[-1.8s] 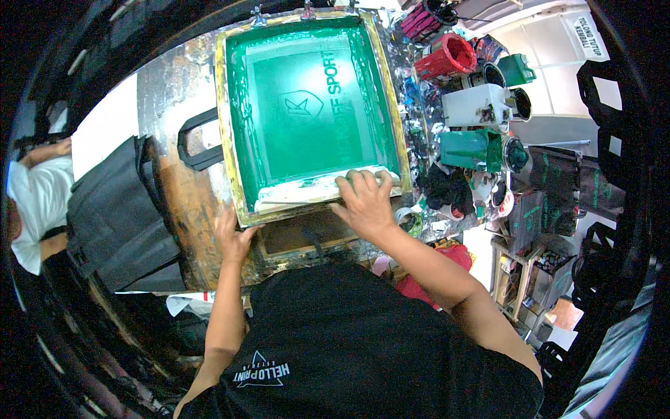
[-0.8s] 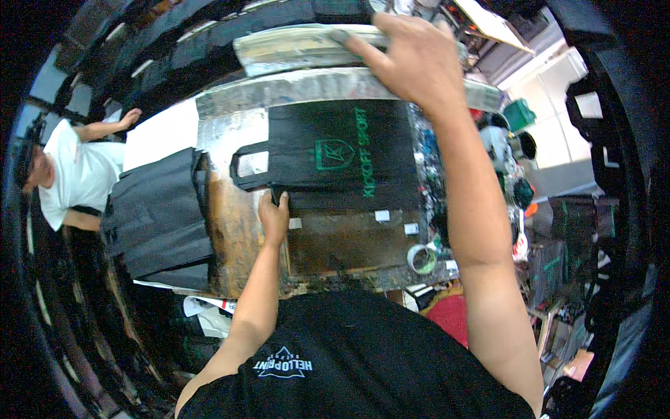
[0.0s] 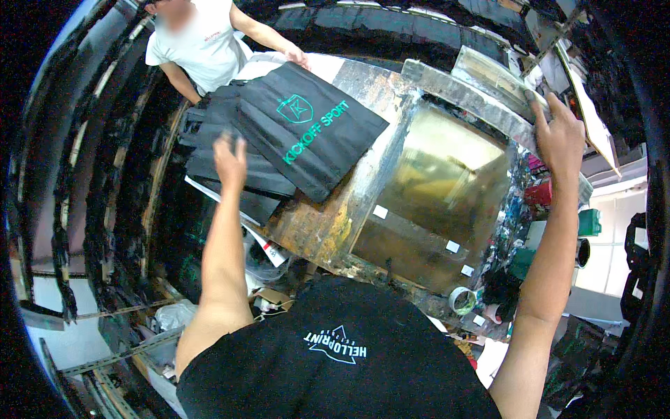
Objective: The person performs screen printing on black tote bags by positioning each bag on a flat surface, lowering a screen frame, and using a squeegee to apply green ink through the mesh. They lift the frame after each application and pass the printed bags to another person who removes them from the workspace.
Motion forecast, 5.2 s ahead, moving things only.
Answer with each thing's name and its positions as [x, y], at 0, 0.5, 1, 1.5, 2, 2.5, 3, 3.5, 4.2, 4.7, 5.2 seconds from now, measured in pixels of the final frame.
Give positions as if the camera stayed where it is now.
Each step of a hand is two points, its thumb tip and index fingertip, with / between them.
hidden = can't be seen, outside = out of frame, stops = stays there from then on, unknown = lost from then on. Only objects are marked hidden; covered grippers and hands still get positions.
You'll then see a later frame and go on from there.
wooden screen frame with green mesh: [476, 105] [478, 107] [479, 108] [494, 123] [497, 123] [447, 172] [440, 175] [436, 184] [446, 175] stops
wooden squeegee: [500, 84] [503, 91] [495, 84] [508, 94] [509, 97] [444, 191] [432, 210] [455, 120] [458, 120] [437, 191] [425, 220]
black tote bag: [311, 128] [263, 69] [263, 69] hidden hidden hidden hidden hidden hidden hidden hidden
black tote bag: [225, 157] [246, 147] [313, 149] [440, 176] [436, 181] [362, 136] stops
left hand: [242, 141]/[227, 133] [274, 184]/[264, 166] [359, 183]/[359, 166] [446, 254]/[456, 217] [455, 263]/[460, 221] [339, 185]/[361, 190] [348, 201]/[359, 208] [343, 201]/[363, 219] [450, 120]/[434, 106] [426, 193]/[412, 177] [403, 229]/[400, 184]
right hand: [531, 100]/[548, 96] [527, 106]/[543, 101] [514, 95]/[536, 90] [523, 85]/[539, 111] [523, 87]/[539, 109] [463, 209]/[469, 187] [449, 222]/[448, 208] [472, 131]/[472, 113] [471, 129]/[471, 117] [452, 200]/[452, 193] [439, 231]/[439, 218]

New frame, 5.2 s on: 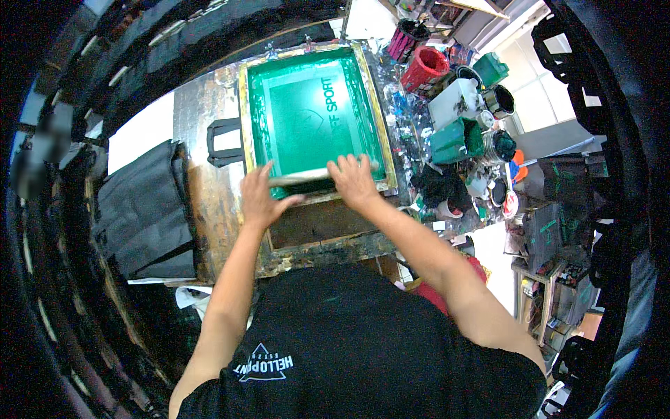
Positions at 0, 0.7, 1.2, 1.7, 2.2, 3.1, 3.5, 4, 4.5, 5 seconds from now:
wooden screen frame with green mesh: [312, 120] [309, 111] [304, 59] [290, 32] [281, 38] [292, 49] [295, 42] [301, 38] [296, 43] [308, 113]
wooden squeegee: [316, 176] [312, 153] [284, 28] outside outside [273, 16] [273, 11] [277, 5] [270, 12] [312, 144]
black tote bag: [226, 142] [226, 142] [226, 142] [305, 122] [186, 167] [73, 159] stops
black tote bag: [144, 212] [144, 212] [144, 212] [144, 212] [144, 212] [138, 220] [233, 169] [315, 125] [312, 132] [223, 147]
left hand: [300, 199]/[269, 163] [247, 202]/[225, 185] [258, 174]/[227, 173] [235, 162]/[224, 152] [121, 202]/[111, 195] [160, 229]/[157, 224] [308, 201]/[282, 171] [363, 195]/[351, 152] [356, 197]/[333, 155] [214, 203]/[246, 193]
right hand: [339, 176]/[330, 164] [321, 163]/[330, 135] [282, 28]/[318, 10] outside outside [277, 12]/[317, 1] [281, 5]/outside outside [276, 3]/outside [338, 151]/[331, 122]

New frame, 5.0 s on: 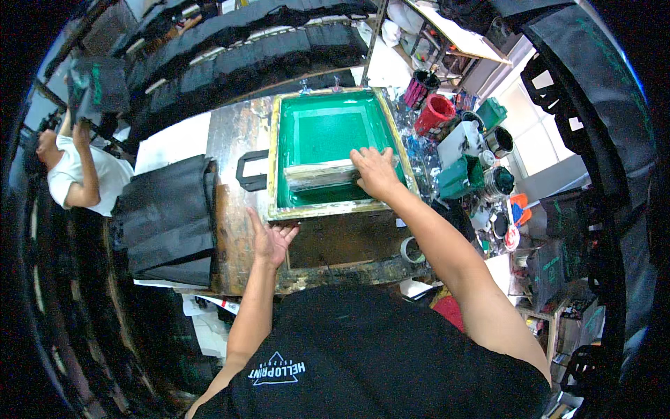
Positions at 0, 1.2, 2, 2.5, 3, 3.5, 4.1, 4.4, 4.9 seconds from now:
wooden screen frame with green mesh: [335, 147] [339, 167] [334, 157] [334, 157] [334, 157] [335, 160] [334, 104] [339, 93] [333, 85]
wooden squeegee: [337, 173] [337, 105] [329, 107] [333, 179] [334, 204] [340, 204] [319, 73] [323, 59] [312, 51]
black tote bag: [254, 171] [254, 171] [254, 171] [254, 171] [254, 171] [254, 171] [254, 171] [338, 165] [248, 174]
left hand: [246, 211]/[272, 212] [256, 221]/[291, 231] [321, 109]/[301, 105] [328, 185]/[305, 179] [316, 220]/[292, 190] [290, 242]/[273, 223] [279, 182]/[260, 178] [293, 206]/[272, 204] [168, 176]/[163, 172]
right hand: [359, 181]/[355, 155] [355, 111]/[351, 92] [344, 115]/[338, 97] [353, 179]/[349, 172] [353, 214]/[350, 197] [343, 216]/[354, 195] [317, 60]/[349, 63] [326, 52]/[352, 46] [332, 42]/[354, 29]

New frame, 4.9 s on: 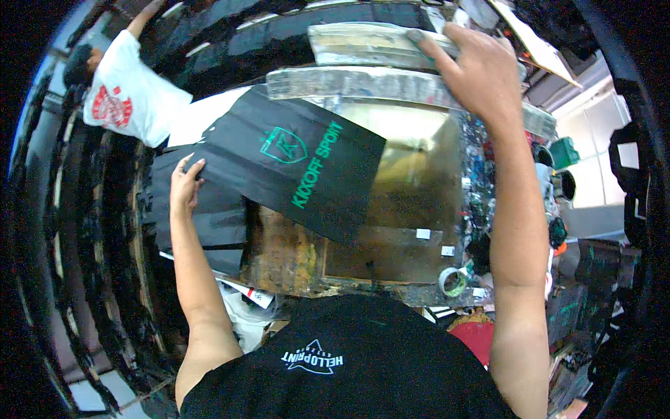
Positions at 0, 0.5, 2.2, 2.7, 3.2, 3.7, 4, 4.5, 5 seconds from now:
wooden screen frame with green mesh: [408, 89] [400, 89] [409, 101] [418, 110] [428, 105] [416, 121] [395, 165] stops
wooden squeegee: [393, 47] [398, 56] [399, 67] [403, 73] [408, 76] [399, 84] [393, 184] [388, 193] [391, 105]
black tote bag: [293, 162] [220, 161] [220, 161] hidden hidden hidden hidden hidden hidden
black tote bag: [209, 215] [198, 227] [205, 189] [370, 158] [400, 165] [304, 158] stops
left hand: [202, 161]/[196, 154] [235, 226]/[218, 212] [241, 206]/[238, 197] [396, 236]/[394, 201] [438, 253]/[437, 212] [341, 181]/[349, 148] [289, 219]/[326, 211] [304, 226]/[331, 225] [307, 225]/[338, 234]
right hand: [424, 43]/[451, 30] [431, 55]/[455, 38] [417, 70]/[445, 62] [413, 68]/[445, 66] [412, 48]/[453, 64] [410, 87]/[441, 76] [415, 197]/[416, 171] [408, 206]/[405, 185] [410, 111]/[407, 90]

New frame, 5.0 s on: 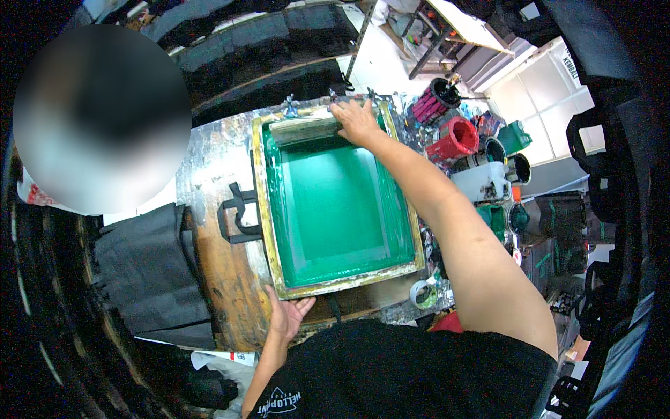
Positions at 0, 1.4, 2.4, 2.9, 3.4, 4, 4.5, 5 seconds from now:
wooden screen frame with green mesh: [335, 197] [333, 199] [345, 207] [352, 171] [349, 142] [351, 126] [332, 103] [343, 103]
wooden squeegee: [319, 128] [339, 250] [350, 265] [349, 153] [351, 108] [345, 98] [332, 86] [339, 83]
black tote bag: [241, 215] [241, 215] [241, 215] [241, 215] [334, 195] [247, 200] [154, 152] [154, 152]
left hand: [263, 285]/[296, 279] [339, 258]/[313, 255] [288, 293]/[265, 276] [264, 225]/[212, 213] [288, 250]/[261, 238] [167, 237]/[154, 221] [187, 301]/[160, 293] [188, 291]/[172, 280]
right hand: [342, 130]/[334, 108] [362, 246]/[360, 240] [368, 271]/[365, 253] [358, 163]/[388, 128] [369, 109]/[406, 94] [374, 100]/[409, 89] [392, 88]/[412, 61] [389, 93]/[410, 63]

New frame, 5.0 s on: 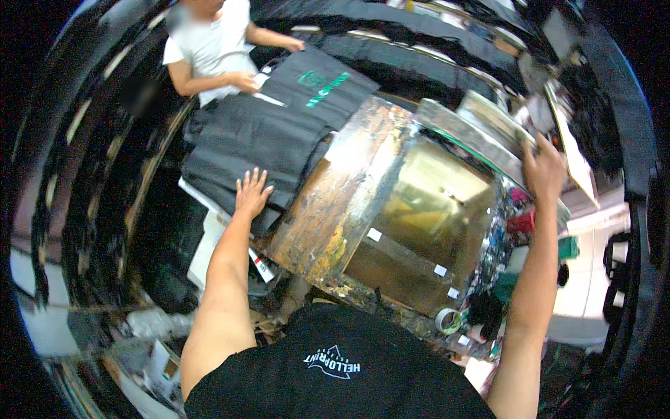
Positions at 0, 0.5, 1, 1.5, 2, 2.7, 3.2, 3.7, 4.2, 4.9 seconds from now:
wooden screen frame with green mesh: [482, 147] [478, 153] [477, 153] [478, 152] [456, 191] [438, 202] stops
wooden squeegee: [500, 124] [499, 133] [502, 134] [505, 135] [452, 205] [429, 205] [448, 154] [453, 150] [440, 188] [418, 243]
black tote bag: [256, 152] [285, 158] [401, 195] [426, 212] [365, 163] stops
left hand: [269, 189]/[263, 172] [306, 165]/[301, 159] [408, 268]/[414, 233] [426, 288]/[433, 252] [354, 172]/[385, 183] [349, 220]/[363, 238] [355, 232]/[361, 257] [449, 160]/[442, 135] [432, 190]/[419, 175] [397, 248]/[397, 216]
right hand: [521, 140]/[534, 136] [514, 143]/[528, 146] [514, 128]/[526, 148] [518, 127]/[530, 146] [463, 222]/[477, 202] [442, 220]/[447, 202] [460, 166]/[463, 147] [463, 164]/[464, 152] [451, 198]/[451, 187] [427, 256]/[430, 245]

